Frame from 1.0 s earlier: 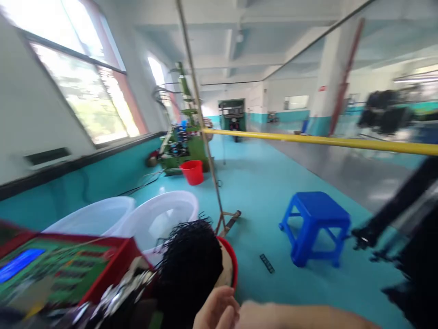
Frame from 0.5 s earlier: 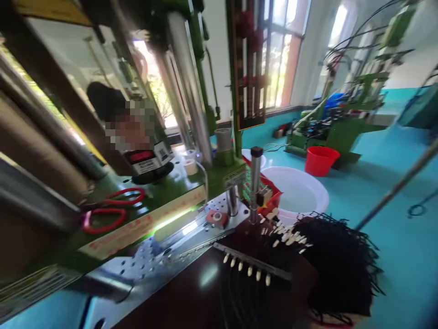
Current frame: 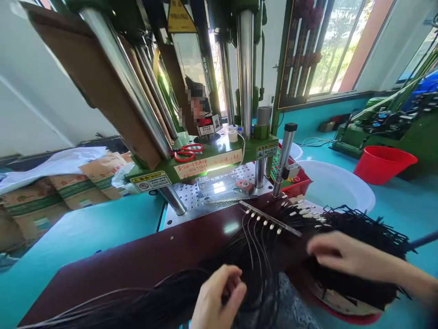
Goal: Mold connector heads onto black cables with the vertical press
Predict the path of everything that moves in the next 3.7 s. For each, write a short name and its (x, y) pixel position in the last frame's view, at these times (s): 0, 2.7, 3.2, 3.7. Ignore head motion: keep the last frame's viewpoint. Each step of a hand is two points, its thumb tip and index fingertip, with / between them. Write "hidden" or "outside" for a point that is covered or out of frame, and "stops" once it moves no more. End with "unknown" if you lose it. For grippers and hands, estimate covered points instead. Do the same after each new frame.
metal fixture bar with black cables: (269, 219) (269, 219) (222, 184) (223, 182)
left hand: (247, 274)/(246, 275) (191, 247)/(190, 225) (210, 187)/(208, 183) (208, 184)/(209, 184)
right hand: (314, 263)/(303, 261) (257, 208)/(251, 205) (231, 181)/(233, 183) (229, 178)/(229, 178)

